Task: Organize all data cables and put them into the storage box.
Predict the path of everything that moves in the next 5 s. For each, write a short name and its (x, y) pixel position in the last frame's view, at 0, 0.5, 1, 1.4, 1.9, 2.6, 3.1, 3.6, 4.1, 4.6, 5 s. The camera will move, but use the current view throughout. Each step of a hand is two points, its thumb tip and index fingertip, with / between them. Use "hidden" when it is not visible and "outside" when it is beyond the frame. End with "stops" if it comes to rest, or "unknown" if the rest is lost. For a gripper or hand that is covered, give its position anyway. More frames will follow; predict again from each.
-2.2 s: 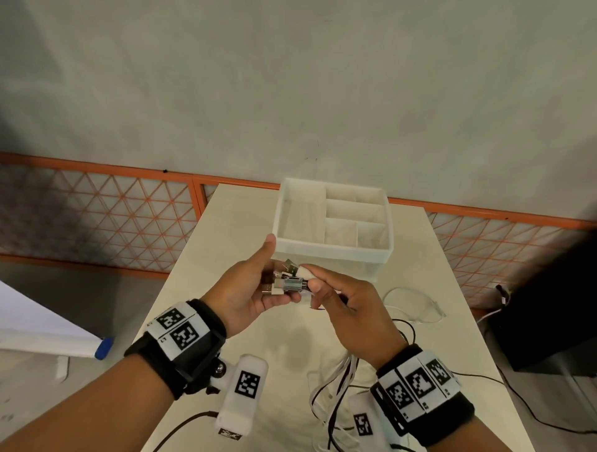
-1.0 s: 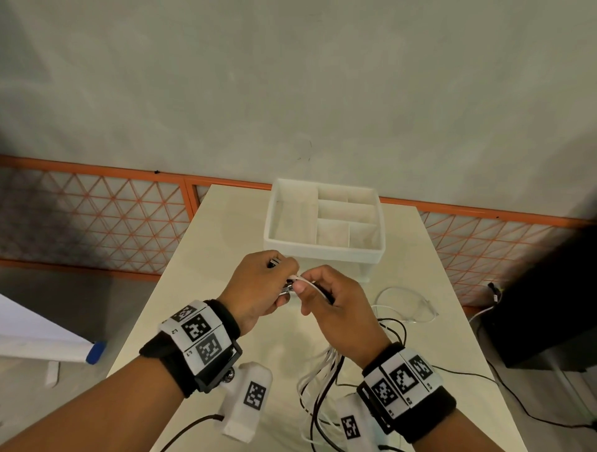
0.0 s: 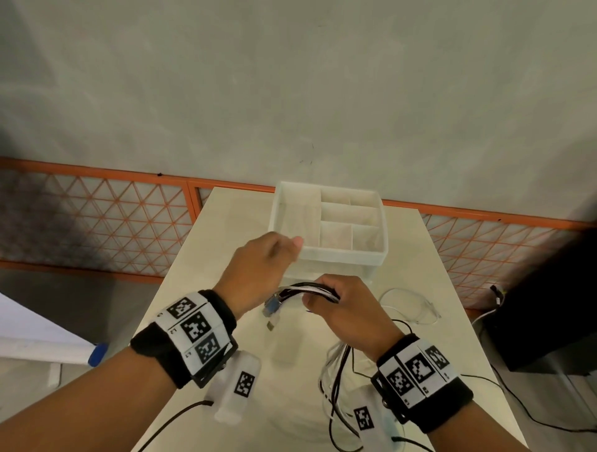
bundle of black and white data cables: (319, 292) (321, 284) (326, 239) (302, 276) (307, 294) (283, 277) (310, 276) (301, 277) (295, 278) (304, 298) (292, 265)
left hand: (298, 237)/(297, 256) (320, 253)/(298, 300) (297, 216)/(308, 256) (334, 232)/(326, 271) (333, 287)/(326, 301) (316, 236)/(303, 266) (312, 284)/(289, 298) (319, 239)/(315, 284) (314, 260)/(314, 276) (323, 292)/(331, 294) (312, 231)/(317, 253)
right hand: (306, 296)/(309, 305) (334, 274)/(354, 310) (353, 253)/(345, 231) (315, 283)/(295, 282) (326, 261)/(307, 246) (305, 322)/(320, 339) (334, 280)/(355, 299) (329, 261)/(314, 257) (334, 269)/(321, 232) (326, 263)/(306, 235) (292, 309)/(306, 252)

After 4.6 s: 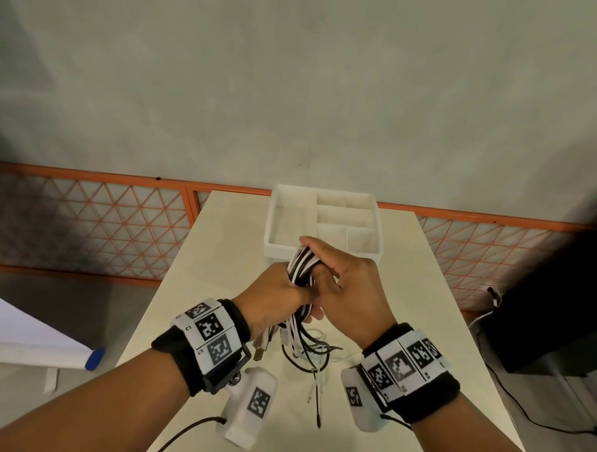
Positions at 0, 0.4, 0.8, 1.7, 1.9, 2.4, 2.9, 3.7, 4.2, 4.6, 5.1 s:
bundle of black and white data cables: (298, 298) (287, 267) (292, 290) (316, 302) (315, 300) (310, 287) (292, 281) (261, 245) (300, 294) (279, 275) (290, 277)
left hand: (318, 293)/(325, 295) (307, 233)/(312, 254) (322, 275)/(314, 286) (340, 314)/(330, 310) (334, 308)/(330, 303) (317, 295)/(320, 289) (336, 250)/(329, 266) (282, 223)/(284, 229) (322, 303)/(327, 301) (300, 273)/(302, 280) (323, 245)/(324, 260)
right hand: (321, 265)/(301, 237) (287, 310)/(301, 254) (333, 311)/(335, 328) (361, 284)/(364, 293) (360, 284)/(360, 292) (346, 271)/(355, 287) (307, 289)/(296, 266) (313, 285)/(299, 272) (319, 289)/(316, 301) (336, 267)/(328, 277) (302, 272)/(299, 291)

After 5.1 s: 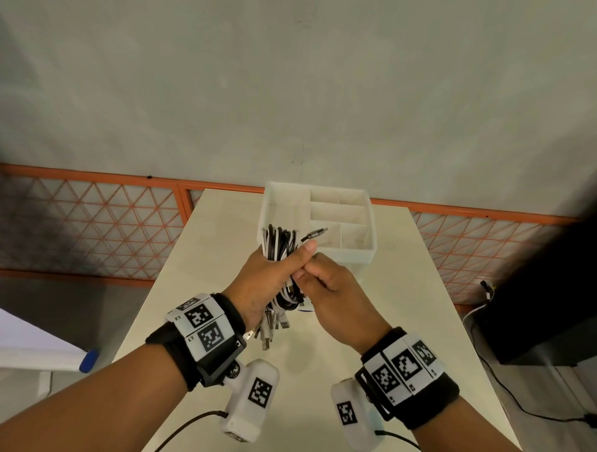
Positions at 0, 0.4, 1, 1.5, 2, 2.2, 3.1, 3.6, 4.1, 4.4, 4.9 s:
bundle of black and white data cables: (283, 275) (287, 280) (286, 279) (288, 279) (289, 286) (286, 284) (294, 278) (294, 278) (291, 307) (310, 306) (330, 300)
left hand: (316, 242)/(317, 257) (319, 257)/(324, 267) (312, 254)/(317, 268) (317, 252)/(320, 266) (320, 271)/(324, 271) (311, 266)/(317, 267) (312, 285)/(306, 272) (304, 278)/(299, 270) (291, 309)/(285, 307) (308, 292)/(297, 293) (319, 280)/(317, 286)
right hand: (295, 270)/(292, 289) (307, 269)/(300, 280) (327, 253)/(322, 250) (307, 265)/(308, 281) (311, 277)/(311, 283) (308, 270)/(302, 274) (278, 312)/(294, 259) (281, 312)/(296, 253) (282, 342)/(287, 288) (305, 335)/(311, 290) (324, 329)/(333, 282)

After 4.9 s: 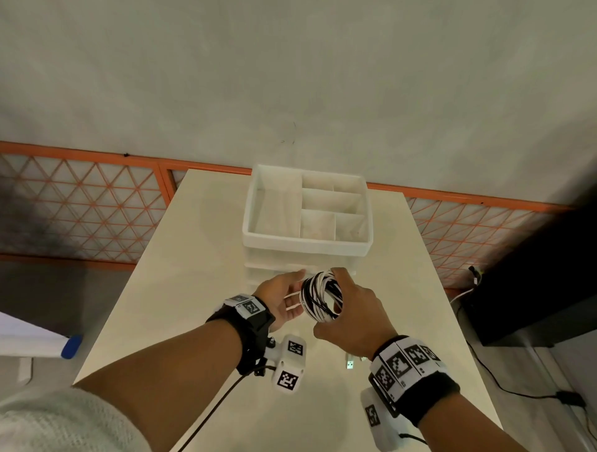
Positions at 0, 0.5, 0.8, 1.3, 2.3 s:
bundle of black and white data cables: (322, 296) (329, 300) (309, 286) (282, 305) (293, 296)
clear plastic storage box drawer: (300, 291) (297, 303) stops
left hand: (311, 274)/(308, 279) (312, 321)/(304, 328) (278, 329)/(276, 300) (263, 310)/(279, 294) (290, 313)/(290, 313)
right hand: (315, 328)/(325, 277) (325, 332)/(329, 279) (312, 319)/(309, 265) (299, 330)/(279, 285) (301, 332)/(300, 314)

